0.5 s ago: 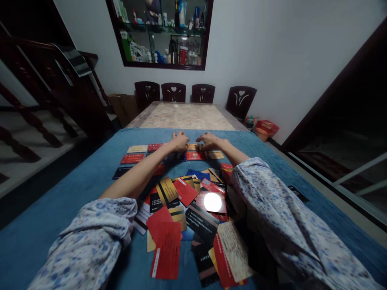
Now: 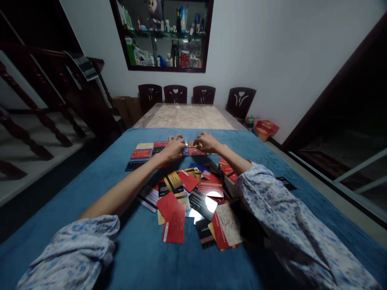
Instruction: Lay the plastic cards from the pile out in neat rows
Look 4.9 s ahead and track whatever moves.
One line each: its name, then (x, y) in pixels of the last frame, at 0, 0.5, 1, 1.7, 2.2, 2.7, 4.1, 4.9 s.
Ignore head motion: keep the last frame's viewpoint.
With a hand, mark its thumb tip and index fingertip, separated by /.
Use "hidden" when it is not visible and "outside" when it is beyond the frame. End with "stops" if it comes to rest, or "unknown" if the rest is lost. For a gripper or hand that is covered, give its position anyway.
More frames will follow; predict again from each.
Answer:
red card with white label: (174, 223) (174, 223) (174, 223) (175, 225) (174, 222) (173, 213) (165, 214) (165, 214)
left hand: (181, 151)/(187, 152) (174, 168)/(178, 169) (169, 186)/(175, 186) (170, 218)/(184, 218) (169, 221)/(177, 220) (171, 221)/(179, 206) (165, 202)/(173, 201) (163, 195)/(171, 190)
right hand: (198, 148)/(194, 147) (191, 161)/(187, 161) (185, 182)/(181, 180) (185, 192)/(186, 194) (185, 198)/(182, 198) (180, 216)/(180, 204) (183, 197)/(181, 196) (189, 193)/(180, 183)

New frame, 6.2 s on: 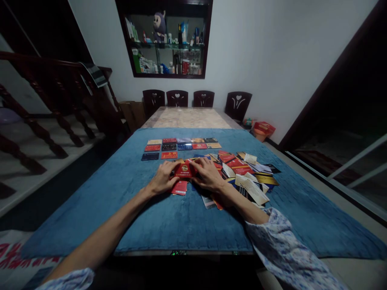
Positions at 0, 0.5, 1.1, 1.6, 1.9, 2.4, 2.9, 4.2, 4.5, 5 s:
red and gold card with emblem: (183, 170) (186, 167) (195, 160) (200, 152) (200, 147) stops
left hand: (177, 177)/(182, 164) (180, 174)/(184, 162) (189, 165)/(192, 157) (194, 157)/(195, 151) (196, 153)/(198, 147) (196, 149)/(197, 145) (195, 149)/(196, 147) (190, 149)/(196, 146) (184, 152)/(191, 151) (173, 163)/(182, 160)
right hand: (192, 177)/(188, 163) (194, 175)/(190, 161) (202, 166)/(200, 159) (207, 157)/(204, 151) (208, 153)/(206, 147) (207, 149)/(205, 145) (207, 149)/(203, 145) (205, 147)/(202, 144) (204, 148)/(200, 146) (191, 157)/(188, 154)

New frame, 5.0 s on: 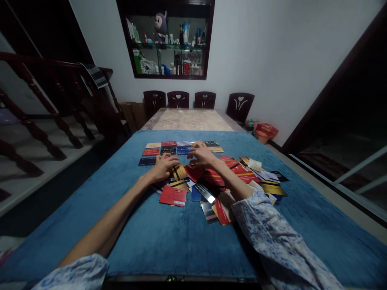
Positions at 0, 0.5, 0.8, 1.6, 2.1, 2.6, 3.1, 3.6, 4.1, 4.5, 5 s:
gold card with black stripe: (180, 174) (180, 174) (180, 174) (173, 177) (173, 173) (173, 168) (174, 166) (174, 168) (174, 167) (174, 167) (177, 166)
left hand: (173, 169)/(181, 165) (165, 178)/(182, 171) (167, 177)/(180, 172) (173, 177)/(179, 172) (171, 174)/(176, 175) (163, 167)/(172, 167) (165, 169)/(173, 163) (164, 169)/(169, 166) (166, 170)/(169, 165) (168, 173)/(171, 164) (172, 172)/(175, 162)
right hand: (192, 162)/(188, 159) (184, 175)/(185, 173) (179, 181)/(183, 174) (175, 183)/(179, 174) (179, 176)/(180, 175) (179, 167)/(179, 168) (182, 169)/(177, 164) (182, 169)/(175, 163) (180, 172)/(175, 161) (181, 171)/(179, 162) (183, 173)/(182, 161)

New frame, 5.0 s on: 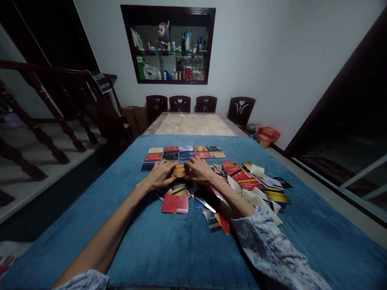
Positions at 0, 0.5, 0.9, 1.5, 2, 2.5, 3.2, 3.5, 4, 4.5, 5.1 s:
gold card with black stripe: (179, 172) (187, 167) (196, 161) (200, 150) stops
left hand: (174, 178)/(178, 168) (182, 174)/(183, 166) (190, 166)/(191, 162) (196, 156)/(196, 153) (197, 151)/(196, 149) (196, 151)/(196, 151) (195, 152)/(196, 151) (196, 152)/(196, 152) (195, 151)/(196, 152) (194, 148)/(196, 146) (186, 158)/(190, 160)
right hand: (186, 179)/(185, 167) (195, 173)/(192, 165) (204, 166)/(202, 161) (208, 155)/(206, 152) (208, 151)/(206, 149) (208, 150)/(204, 149) (208, 151)/(205, 150) (208, 151)/(204, 150) (208, 151)/(204, 149) (209, 150)/(205, 148) (208, 155)/(206, 157)

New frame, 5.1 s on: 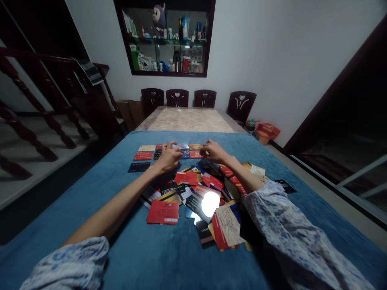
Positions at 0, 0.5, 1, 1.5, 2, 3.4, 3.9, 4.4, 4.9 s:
red card with white lettering: (186, 178) (186, 178) (186, 178) (186, 177) (185, 175) (186, 169) (184, 172) (183, 176) (181, 177)
left hand: (178, 158)/(183, 160) (176, 176)/(181, 174) (180, 185)/(184, 177) (180, 185)/(184, 181) (176, 180)/(182, 179) (174, 176)/(177, 173) (173, 176)/(176, 171) (173, 178)/(179, 168) (174, 183)/(179, 170)
right hand: (204, 154)/(201, 157) (195, 173)/(193, 170) (191, 188)/(191, 179) (192, 185)/(192, 180) (191, 177)/(191, 178) (192, 175)/(188, 174) (196, 173)/(190, 169) (192, 174)/(187, 172) (190, 175)/(186, 172)

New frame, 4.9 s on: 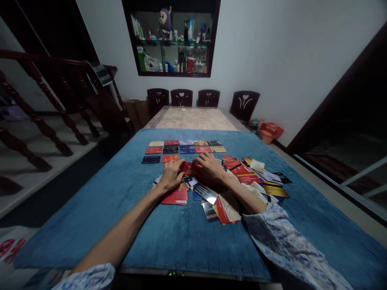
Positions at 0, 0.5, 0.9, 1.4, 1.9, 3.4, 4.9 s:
red card with white lettering: (188, 168) (188, 168) (189, 168) (191, 167) (196, 163) (202, 149) (201, 149)
left hand: (182, 173)/(186, 162) (183, 172)/(186, 162) (184, 174)/(186, 162) (186, 172)/(187, 163) (189, 169)/(191, 161) (199, 153)/(200, 149) (198, 151)/(199, 149)
right hand: (196, 166)/(193, 164) (199, 175)/(192, 161) (198, 173)/(193, 162) (199, 173)/(195, 162) (202, 170)/(200, 161) (209, 154)/(206, 147) (208, 153)/(205, 148)

